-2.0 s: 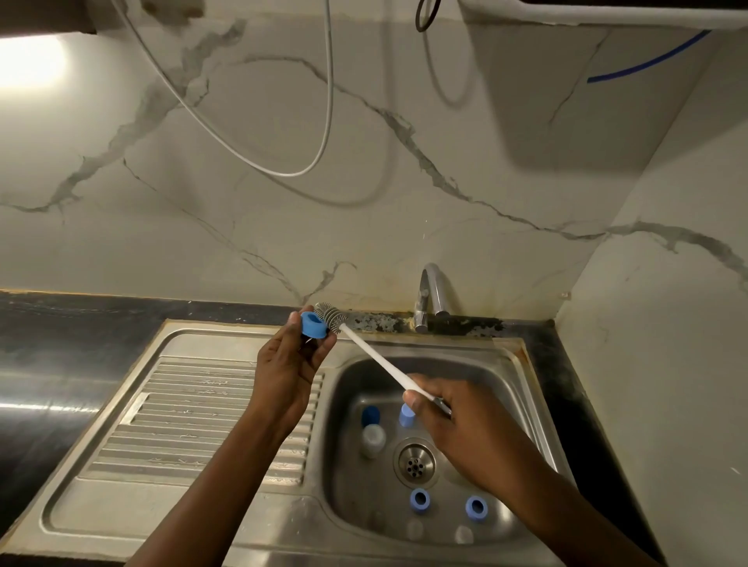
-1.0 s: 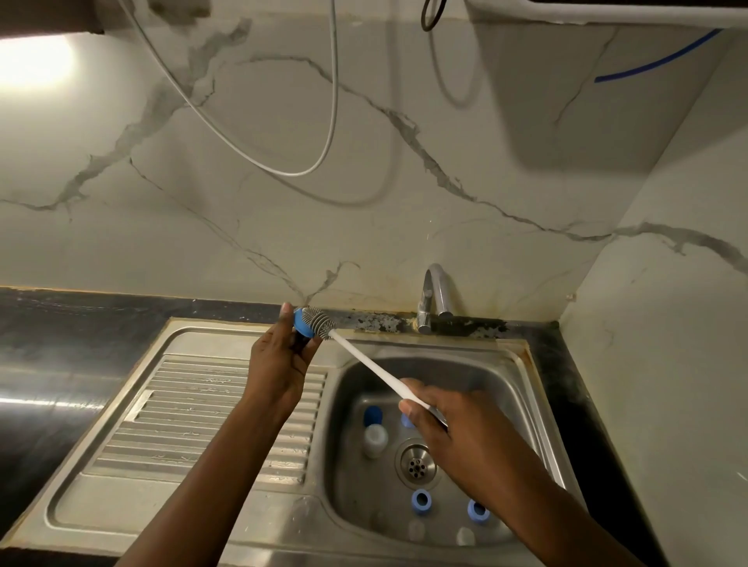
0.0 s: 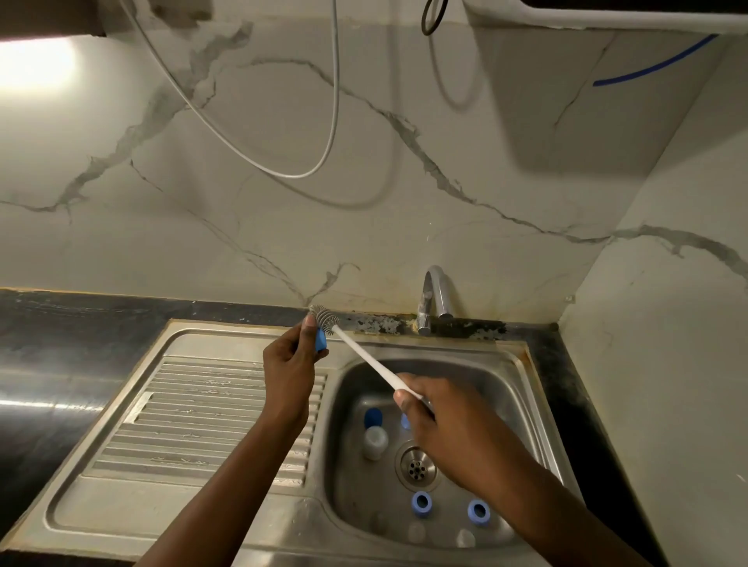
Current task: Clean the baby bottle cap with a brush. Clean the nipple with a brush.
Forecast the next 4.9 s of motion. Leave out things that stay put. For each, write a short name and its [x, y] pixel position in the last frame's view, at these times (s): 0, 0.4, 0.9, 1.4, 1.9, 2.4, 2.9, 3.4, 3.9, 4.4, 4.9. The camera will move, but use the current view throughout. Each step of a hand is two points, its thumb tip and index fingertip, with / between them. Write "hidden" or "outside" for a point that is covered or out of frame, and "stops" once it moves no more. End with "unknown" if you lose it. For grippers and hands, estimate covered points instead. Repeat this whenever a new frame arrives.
white bottle brush with grey bristles: [385, 372] [391, 370] [394, 364] [396, 362] [398, 380] [390, 380] [383, 379] [376, 394] [411, 403] [439, 425] [443, 438]
bright blue bottle ring cap: [319, 339] [308, 326] [307, 323] [324, 329] [316, 331] [316, 331] [320, 340] [327, 350] [357, 402] [381, 459] [379, 476]
left hand: [310, 322]/[320, 321] [295, 313]/[310, 312] [291, 311]/[307, 313] [312, 326]/[327, 324] [312, 329]/[321, 327] [310, 338]/[325, 334] [312, 346]/[327, 344] [320, 360]/[336, 361] [361, 398]/[363, 408] [380, 474]/[371, 465] [380, 488]/[364, 476]
right hand: [400, 388]/[390, 384] [409, 391]/[401, 370] [412, 389]/[407, 364] [413, 386]/[408, 365] [415, 404]/[406, 381] [406, 401]/[399, 375] [396, 398]/[390, 381] [385, 416]/[385, 399] [425, 420]/[418, 405] [453, 440]/[444, 425] [457, 454]/[449, 430]

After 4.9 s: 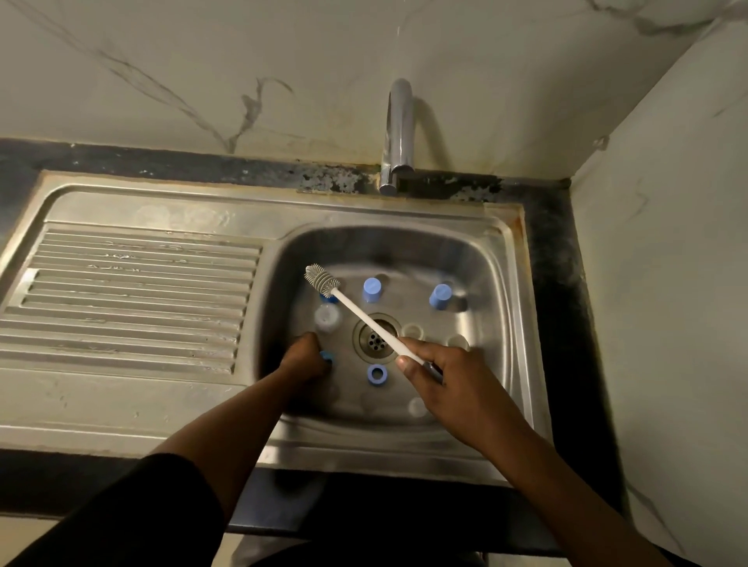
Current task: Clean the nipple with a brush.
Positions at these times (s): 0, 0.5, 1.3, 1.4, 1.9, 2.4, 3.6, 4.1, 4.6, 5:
white bottle brush with grey bristles: [387, 337] [383, 334] [387, 313] [387, 311] [381, 312] [369, 318] [353, 316] [360, 315] [365, 304] [353, 312]
bright blue bottle ring cap: [326, 358] [320, 361] [309, 367] stops
clear silicone nipple: hidden hidden [295, 305] [276, 281] [246, 255] [235, 220] [232, 230] [239, 224] [242, 227] [229, 225]
left hand: [333, 363]/[317, 351] [342, 387]/[325, 363] [278, 295]/[282, 302] [258, 268]/[269, 278] [248, 227]/[260, 236] [236, 203]/[262, 201] [235, 209]/[254, 211] [238, 207]/[255, 201] [241, 209]/[260, 210] [227, 208]/[245, 205]
right hand: [401, 357]/[396, 327] [400, 355]/[394, 333] [411, 338]/[395, 313] [411, 335]/[395, 310] [412, 339]/[396, 304] [393, 320]/[367, 320] [372, 331]/[355, 332] [379, 329]/[365, 320] [385, 328]/[377, 288] [376, 335]/[365, 323]

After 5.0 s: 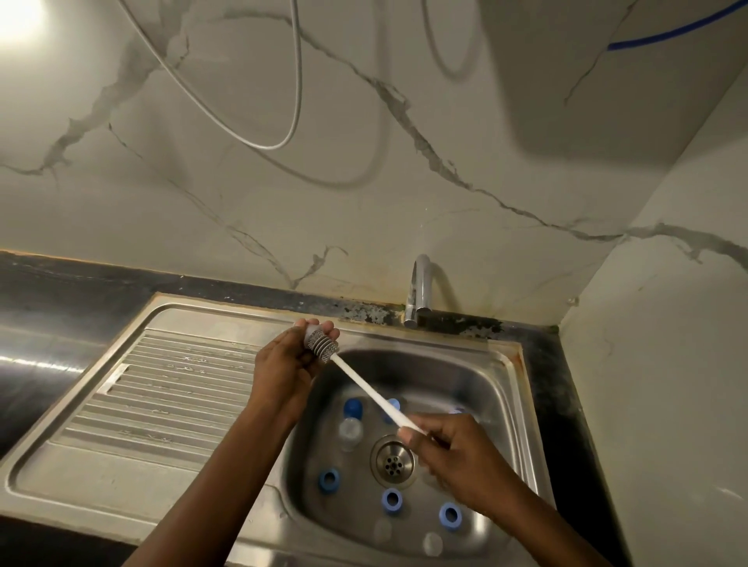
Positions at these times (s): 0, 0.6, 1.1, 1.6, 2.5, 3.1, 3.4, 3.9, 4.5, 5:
white bottle brush with grey bristles: [387, 407] [395, 390] [410, 392] [399, 388] [384, 378] [379, 391] [362, 373] [348, 385] [317, 391] [307, 392]
clear silicone nipple: [314, 337] [309, 341] [301, 334] [312, 336] [308, 334] [302, 339] [302, 338] [276, 338] [251, 343] [239, 324]
left hand: [304, 327]/[314, 326] [300, 330]/[311, 332] [291, 320]/[311, 316] [306, 327]/[317, 331] [300, 326]/[313, 327] [293, 338]/[303, 334] [295, 339]/[308, 339] [276, 339]/[286, 335] [263, 335]/[274, 333] [244, 326]/[257, 324]
right hand: [403, 425]/[394, 419] [428, 446]/[409, 391] [426, 422]/[421, 400] [423, 416]/[413, 387] [404, 406]/[399, 374] [403, 419]/[392, 387] [383, 399]/[377, 369] [367, 414]/[363, 386] [329, 427]/[329, 397] [314, 425]/[330, 386]

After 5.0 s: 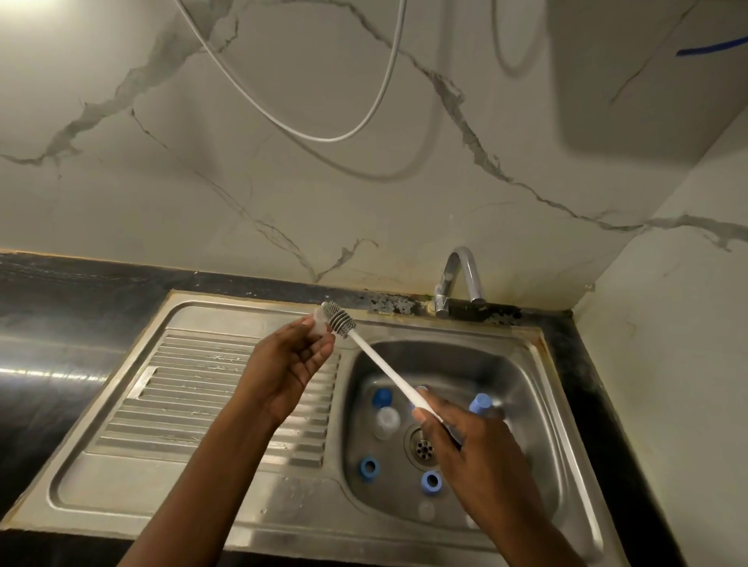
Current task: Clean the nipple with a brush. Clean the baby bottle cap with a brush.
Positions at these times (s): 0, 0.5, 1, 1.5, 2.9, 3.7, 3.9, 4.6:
white bottle brush with grey bristles: [402, 385] [409, 364] [421, 374] [461, 414] [499, 422] [505, 417] [496, 407] [433, 389]
clear silicone nipple: [320, 321] [339, 332] [370, 350] [404, 412] [409, 482] [409, 482] [409, 482] hidden
light blue bottle cover cap: [417, 400] [417, 400] [417, 400] [417, 400] [417, 400] [422, 389] [424, 378] [361, 325]
left hand: [313, 323]/[321, 320] [328, 335]/[344, 329] [355, 351]/[367, 346] [398, 418]/[403, 413] [421, 430]/[418, 424] [434, 393]/[433, 383] [433, 382]/[431, 367] [353, 315]/[367, 320]
right hand: [421, 416]/[420, 378] [427, 393]/[419, 375] [440, 400]/[432, 382] [479, 440]/[470, 418] [517, 446]/[508, 435] [521, 442]/[515, 431] [512, 433]/[508, 418] [454, 419]/[441, 405]

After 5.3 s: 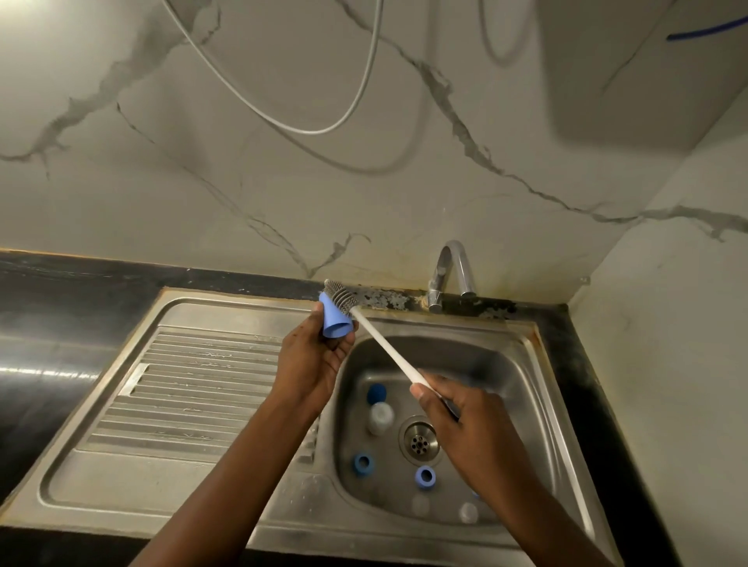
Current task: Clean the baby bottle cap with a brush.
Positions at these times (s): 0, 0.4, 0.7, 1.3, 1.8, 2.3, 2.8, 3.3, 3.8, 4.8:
white bottle brush with grey bristles: [402, 362] [402, 351] [403, 365] [395, 356] [394, 340] [399, 363] [396, 343] [397, 362] [389, 347] [390, 350]
light blue bottle cover cap: [335, 316] [334, 303] [332, 303] [322, 303] [338, 307] [316, 292] [335, 307] [318, 298] [326, 309] [316, 295]
left hand: [319, 309]/[336, 309] [330, 296]/[339, 300] [324, 301]/[336, 299] [311, 292]/[323, 295] [327, 303]/[343, 304] [306, 286]/[318, 293] [325, 299]/[339, 302] [308, 290]/[324, 292] [319, 293]/[329, 300] [308, 287]/[322, 289]
right hand: [420, 389]/[412, 368] [422, 377]/[415, 357] [422, 391]/[412, 384] [415, 383]/[404, 377] [410, 368]/[407, 346] [420, 390]/[410, 384] [414, 372]/[410, 349] [419, 392]/[408, 377] [409, 376]/[402, 353] [408, 381]/[397, 369]

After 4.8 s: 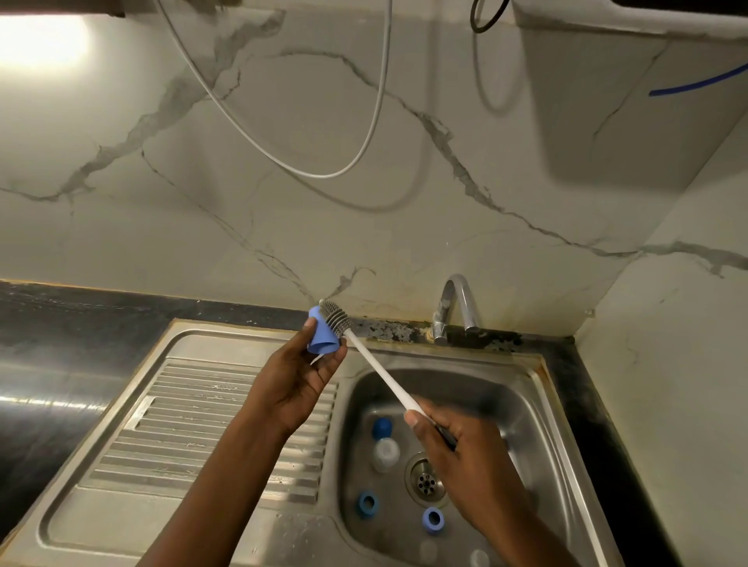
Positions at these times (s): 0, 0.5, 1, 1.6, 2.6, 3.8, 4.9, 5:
white bottle brush with grey bristles: [395, 387] [399, 388] [400, 391] [401, 385] [401, 375] [387, 389] [381, 393] [382, 387]
light blue bottle cover cap: [323, 331] [319, 336] [306, 342] [302, 333] [326, 347] [318, 341] [312, 332] [312, 330]
left hand: [315, 323]/[329, 324] [310, 329]/[334, 331] [301, 330]/[320, 335] [296, 319]/[314, 327] [317, 335]/[336, 344] [308, 326]/[317, 335] [300, 319]/[308, 319] [300, 319]/[306, 319]
right hand: [413, 420]/[402, 407] [417, 419]/[409, 401] [421, 419]/[412, 419] [422, 412]/[411, 395] [422, 403]/[412, 388] [411, 415]/[401, 374] [402, 411]/[395, 418] [401, 407]/[391, 399]

